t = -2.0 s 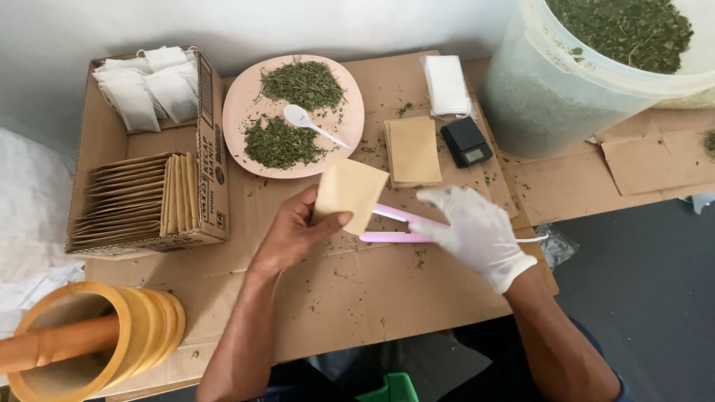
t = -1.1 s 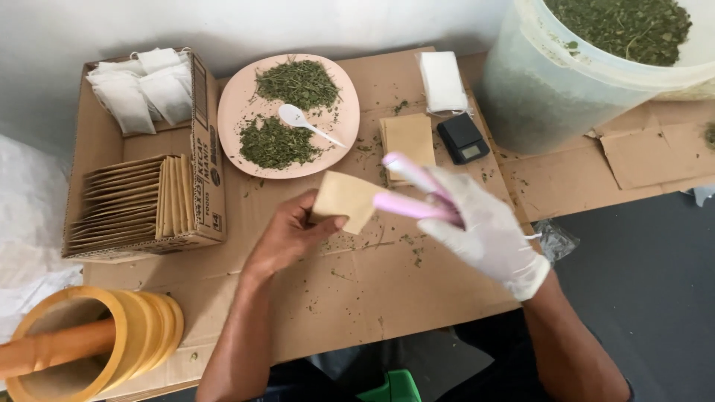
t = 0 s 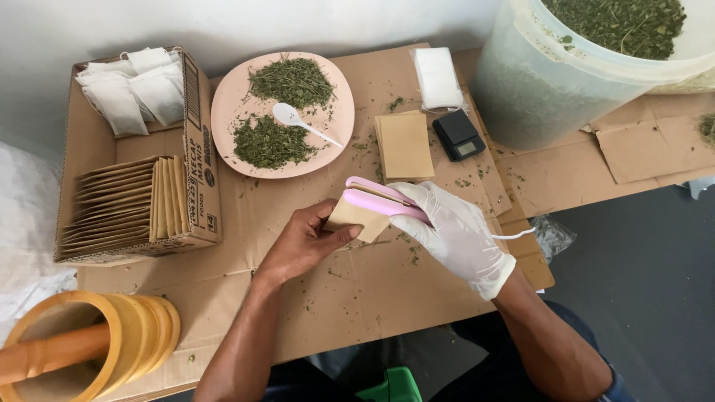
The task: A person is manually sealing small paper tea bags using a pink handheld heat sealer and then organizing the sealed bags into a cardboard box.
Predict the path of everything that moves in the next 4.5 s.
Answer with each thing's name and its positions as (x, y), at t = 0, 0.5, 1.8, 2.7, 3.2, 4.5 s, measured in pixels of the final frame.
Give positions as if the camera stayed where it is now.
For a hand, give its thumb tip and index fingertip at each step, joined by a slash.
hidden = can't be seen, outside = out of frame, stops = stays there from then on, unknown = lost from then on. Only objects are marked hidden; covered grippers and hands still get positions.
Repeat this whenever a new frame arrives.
brown paper pouch: (359, 218) (359, 218) (355, 232) (357, 234) (355, 238) (351, 242)
pink handheld heat sealer: (397, 202) (395, 203) (377, 219) (377, 221) (376, 222) (376, 227)
left hand: (353, 234)/(354, 225) (355, 233)/(357, 222) (355, 236)/(353, 200) (356, 232)/(356, 204) (355, 232)/(353, 205) (356, 236)/(355, 210)
right hand: (392, 219)/(393, 183) (392, 215)/(393, 186) (385, 230)/(376, 201) (385, 231)/(379, 210) (380, 230)/(372, 205) (375, 238)/(373, 216)

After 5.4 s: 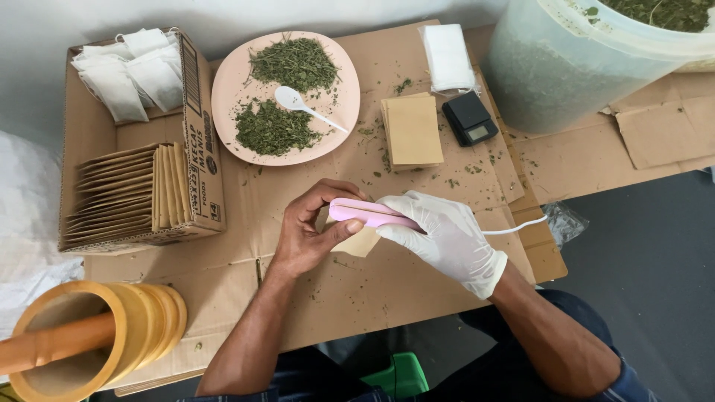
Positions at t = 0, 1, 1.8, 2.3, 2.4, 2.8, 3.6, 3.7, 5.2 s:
brown paper pouch: (355, 234) (362, 211) (361, 215) (358, 221) (359, 222) (360, 224) (366, 207) (364, 210) (318, 167)
pink handheld heat sealer: (383, 217) (400, 195) (398, 201) (385, 210) (387, 211) (387, 212) (411, 192) (410, 192) (397, 204)
left hand: (363, 223)/(361, 202) (340, 196)/(351, 191) (356, 215)/(350, 168) (355, 217)/(359, 190) (356, 220)/(358, 191) (356, 223)/(357, 193) (340, 204)/(353, 182) (340, 200)/(352, 181) (281, 170)/(292, 164)
right hand: (382, 227)/(380, 202) (393, 208)/(395, 179) (393, 211)/(395, 186) (389, 221)/(385, 197) (386, 223)/(384, 198) (387, 222)/(386, 198) (406, 202)/(406, 180) (407, 204)/(405, 182) (395, 220)/(391, 186)

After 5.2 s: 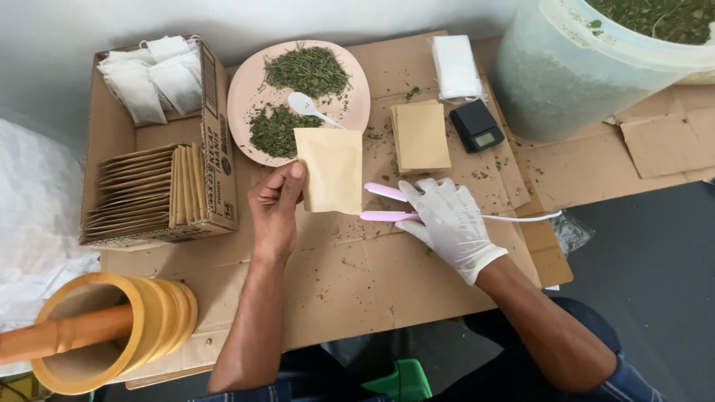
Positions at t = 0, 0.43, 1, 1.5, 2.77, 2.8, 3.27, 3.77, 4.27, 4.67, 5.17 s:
brown paper pouch: (331, 170) (340, 173) (365, 179) (371, 181) (126, 80) (127, 84) (141, 125) (147, 137) (155, 145) (171, 145) (157, 148)
left hand: (295, 171)/(305, 166) (301, 174)/(311, 166) (329, 185)/(338, 176) (340, 182)/(333, 153) (81, 66)/(99, 62) (81, 66)/(99, 62) (101, 108)/(118, 105) (108, 135)/(127, 131) (119, 138)/(144, 124) (182, 124)/(180, 118) (178, 127)/(176, 141)
right hand: (404, 224)/(401, 190) (400, 211)/(401, 179) (395, 198)/(397, 186) (404, 184)/(406, 178) (420, 182)/(414, 158) (419, 182)/(414, 158) (417, 181)/(412, 159) (414, 183)/(408, 161) (413, 185)/(407, 162) stops

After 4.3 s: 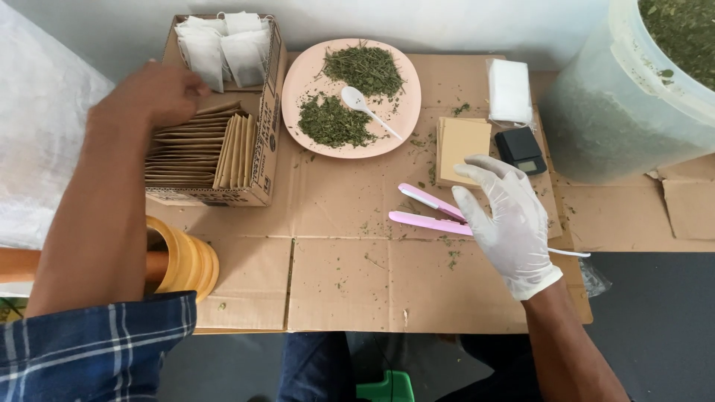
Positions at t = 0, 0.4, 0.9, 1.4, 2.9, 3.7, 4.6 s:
left hand: (187, 96)/(208, 88) (243, 95)/(240, 89) (241, 97)/(233, 109) (240, 105)/(229, 109) (227, 102)/(220, 118) (220, 100)/(220, 115) (210, 91)/(209, 117)
right hand: (459, 192)/(457, 170) (457, 193)/(454, 172) (454, 192)/(451, 173) (444, 197)/(437, 178) (251, 201)/(244, 164) (251, 202)/(235, 146) (249, 207)/(236, 144)

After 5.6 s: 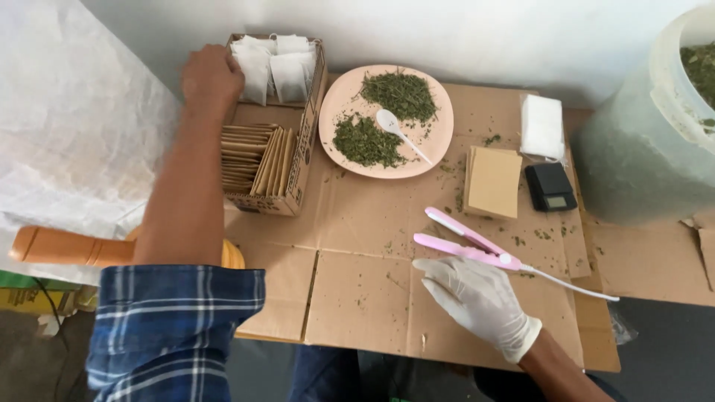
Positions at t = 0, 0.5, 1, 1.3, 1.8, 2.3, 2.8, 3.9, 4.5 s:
white tea bag with string: (289, 77) (289, 77) (293, 76) (289, 73) (374, 66) (515, 213) (500, 232) (508, 243) (522, 240)
left hand: (228, 71)/(232, 77) (281, 77)/(271, 75) (277, 76)/(273, 77) (272, 72)/(267, 77) (351, 49)/(348, 61) (499, 220)/(490, 218) (477, 234)/(464, 190) (456, 220)/(459, 228) (462, 265)/(474, 263)
right hand: (431, 278)/(422, 263) (435, 276)/(424, 260) (436, 277)/(425, 261) (437, 274)/(427, 259) (470, 246)/(465, 239) (467, 246)/(506, 198) (494, 226)/(494, 212) (511, 226)/(505, 231) (533, 220)/(527, 223)

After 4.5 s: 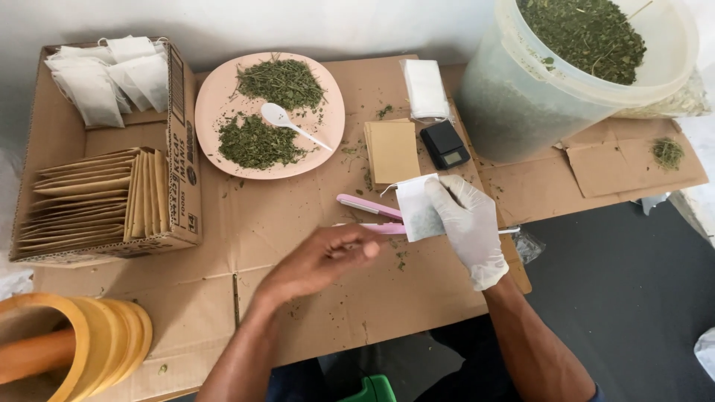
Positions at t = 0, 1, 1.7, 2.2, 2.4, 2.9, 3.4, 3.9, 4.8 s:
pink handheld heat sealer: (385, 220) (385, 220) (385, 223) (421, 210) (418, 215) (409, 215) (403, 223) (391, 228) (385, 228)
white tea bag with string: (420, 208) (368, 207) (332, 214) (328, 213) (331, 216) (344, 226) (356, 231) (365, 236) (364, 244)
left hand: (370, 249)/(382, 243) (363, 221)/(330, 161) (326, 228)/(304, 164) (320, 228)/(301, 167) (325, 231)/(306, 170) (340, 237)/(328, 184) (348, 241)/(344, 192) (357, 250)/(358, 200) (358, 251)/(365, 204)
right hand: (428, 184)/(424, 188) (409, 198)/(408, 183) (384, 242)/(385, 202) (406, 235)/(412, 187) (401, 238)/(409, 187) (398, 238)/(403, 195) (395, 246)/(394, 200) (386, 248)/(388, 208) (382, 241)/(382, 209)

